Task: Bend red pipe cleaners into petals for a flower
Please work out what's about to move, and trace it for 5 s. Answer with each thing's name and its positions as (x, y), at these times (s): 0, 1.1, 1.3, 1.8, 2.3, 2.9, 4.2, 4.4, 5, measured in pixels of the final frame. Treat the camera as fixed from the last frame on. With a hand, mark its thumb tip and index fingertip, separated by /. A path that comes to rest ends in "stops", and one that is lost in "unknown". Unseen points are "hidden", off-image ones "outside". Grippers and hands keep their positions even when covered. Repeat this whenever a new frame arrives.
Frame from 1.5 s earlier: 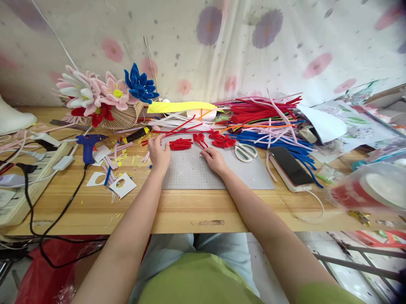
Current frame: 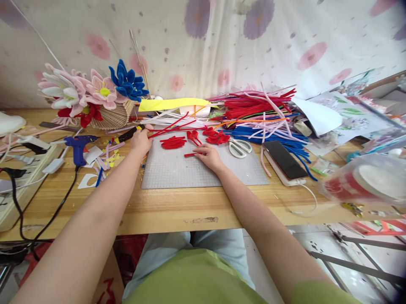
long red pipe cleaner: (178, 129) (170, 128) (175, 111) (179, 134) (182, 143) (184, 147) (189, 148) (189, 150) (190, 155)
left hand: (153, 137)/(151, 133) (150, 135)/(153, 132) (159, 133)/(167, 137) (181, 152)/(183, 156) (186, 157)/(187, 161) (193, 168)/(191, 166) (185, 168)/(184, 162) (185, 168)/(184, 161) (187, 174)/(184, 165)
right hand: (194, 154)/(192, 152) (193, 127)/(192, 112) (187, 119)/(178, 118) (186, 137)/(176, 135) (180, 144)/(171, 150) (183, 141)/(178, 150) (199, 135)/(195, 133) (198, 135)/(195, 134) (198, 137)/(197, 138)

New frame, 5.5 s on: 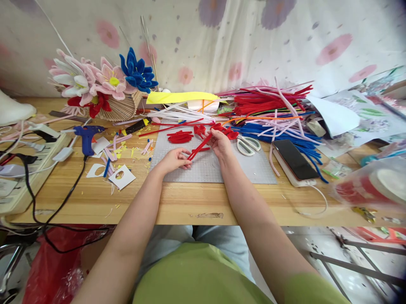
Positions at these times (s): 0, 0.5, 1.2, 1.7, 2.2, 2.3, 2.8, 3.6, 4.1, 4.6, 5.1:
long red pipe cleaner: (199, 148) (187, 151) (190, 156) (191, 156) (187, 154) (187, 155) (187, 157) (189, 158) (187, 151) (190, 151) (192, 151)
short red pipe cleaner piece: (204, 149) (202, 151) (199, 152) (188, 147) (192, 150) (193, 150) (191, 152) (189, 157) (195, 149) stops
left hand: (195, 163)/(190, 155) (174, 148)/(175, 146) (186, 153)/(186, 153) (184, 149)/(185, 150) (179, 154)/(181, 150) (180, 154)/(181, 151) (178, 155)/(180, 154) (173, 152)/(177, 152) (185, 153)/(186, 154) (188, 155)/(190, 157) (189, 155)/(190, 160)
right hand: (210, 130)/(209, 132) (203, 155)/(201, 152) (205, 152)/(204, 151) (188, 147)/(189, 144) (195, 147)/(192, 143) (196, 147)/(193, 144) (193, 148)/(192, 144) (191, 157)/(184, 156) (196, 142)/(193, 145) (199, 141)/(204, 146) (195, 142)/(196, 142)

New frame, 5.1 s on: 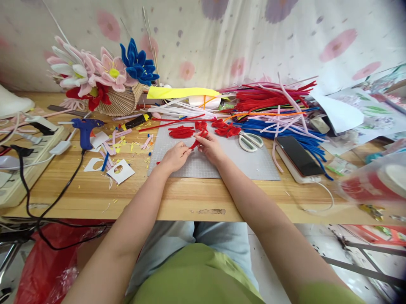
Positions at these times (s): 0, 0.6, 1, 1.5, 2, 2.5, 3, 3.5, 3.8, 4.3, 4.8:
long red pipe cleaner: (193, 146) (190, 147) (191, 148) (195, 144) (196, 147) (192, 146) (195, 145) (194, 145) (189, 147) (181, 143) (170, 130)
short red pipe cleaner piece: (197, 142) (197, 142) (197, 143) (201, 139) (204, 139) (193, 134) (198, 141) (197, 141) (197, 141) (198, 141) (189, 142)
left hand: (190, 150)/(191, 155) (188, 150)/(190, 148) (191, 151)/(192, 149) (192, 149)/(194, 147) (191, 151)/(193, 153) (193, 147)/(194, 149) (194, 149)/(193, 153) (192, 149)/(192, 152) (192, 147)/(192, 146) (161, 134)/(165, 139) (182, 134)/(184, 136)
right hand: (196, 136)/(197, 136) (193, 135)/(197, 140) (196, 132)/(196, 136) (202, 128)/(201, 132) (204, 129)/(203, 133) (194, 133)/(194, 136) (197, 134)/(198, 138) (197, 134)/(198, 138) (198, 134)/(198, 136) (198, 135)/(200, 138) (192, 142)/(191, 139)

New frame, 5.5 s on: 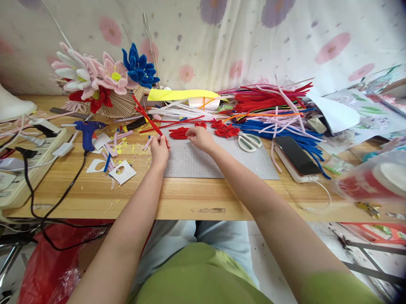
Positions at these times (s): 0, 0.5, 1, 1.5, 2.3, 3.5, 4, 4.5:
long red pipe cleaner: (150, 121) (158, 119) (190, 134) (185, 132) (200, 137) (202, 130) (193, 132) (194, 130)
short red pipe cleaner piece: (183, 138) (181, 142) (188, 147) (194, 149) (202, 141) (195, 147) (191, 156) (191, 157)
left hand: (164, 135)/(165, 138) (169, 136)/(169, 138) (188, 148)/(186, 150) (185, 138)/(187, 146) (192, 149)/(193, 155) (193, 148)/(193, 154) (192, 150)/(191, 143) (190, 152)/(195, 150)
right hand: (190, 138)/(186, 137) (191, 143)/(187, 142) (189, 144)/(193, 139) (195, 141)/(194, 139) (206, 131)/(204, 129) (199, 131)/(200, 136) (191, 138)/(192, 143) (189, 134)/(194, 141)

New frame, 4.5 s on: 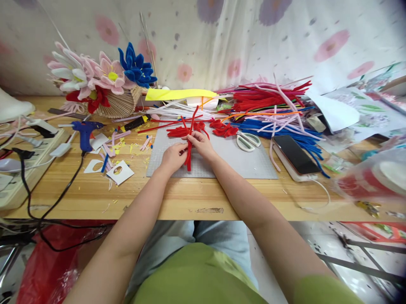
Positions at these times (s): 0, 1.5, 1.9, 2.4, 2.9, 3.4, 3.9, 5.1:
long red pipe cleaner: (191, 129) (170, 127) (169, 128) (171, 120) (171, 123) (174, 125) (174, 133) (179, 129)
short red pipe cleaner piece: (189, 156) (186, 154) (183, 153) (183, 152) (184, 151) (187, 151) (185, 144) (177, 144)
left hand: (188, 151)/(193, 149) (185, 140)/(180, 142) (184, 138)/(180, 141) (184, 139)/(181, 139) (184, 141)/(184, 140) (182, 146)/(184, 141) (184, 147)/(186, 145) (173, 147)/(174, 146)
right hand: (186, 134)/(191, 140) (188, 147)/(193, 149) (187, 149)/(191, 151) (184, 146)/(186, 151) (184, 143)/(186, 151) (186, 143)/(187, 145) (186, 142)/(188, 148) (187, 142)/(191, 148)

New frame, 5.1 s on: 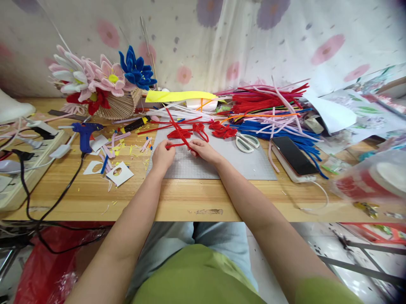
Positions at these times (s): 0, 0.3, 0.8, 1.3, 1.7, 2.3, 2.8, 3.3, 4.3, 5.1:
long red pipe cleaner: (178, 130) (174, 133) (169, 128) (167, 129) (167, 127) (178, 122) (201, 133) (205, 134) (203, 134) (159, 117)
short red pipe cleaner piece: (176, 145) (184, 151) (178, 151) (181, 154) (182, 152) (178, 149) (188, 148) (189, 147) (189, 147) (165, 147)
left hand: (172, 149)/(173, 148) (186, 153)/(188, 146) (185, 144)/(176, 144) (185, 146)/(182, 145) (179, 140)/(180, 140) (181, 140)/(182, 140) (186, 148)/(191, 150) (185, 146)/(187, 150) (188, 148)/(190, 151) (163, 135)/(164, 139)
right hand: (186, 143)/(190, 150) (188, 144)/(191, 151) (183, 149)/(185, 154) (181, 148)/(184, 153) (180, 143)/(181, 154) (182, 143)/(185, 150) (185, 141)/(188, 148) (191, 138)/(191, 142) (189, 141)/(191, 145) (185, 141)/(185, 142)

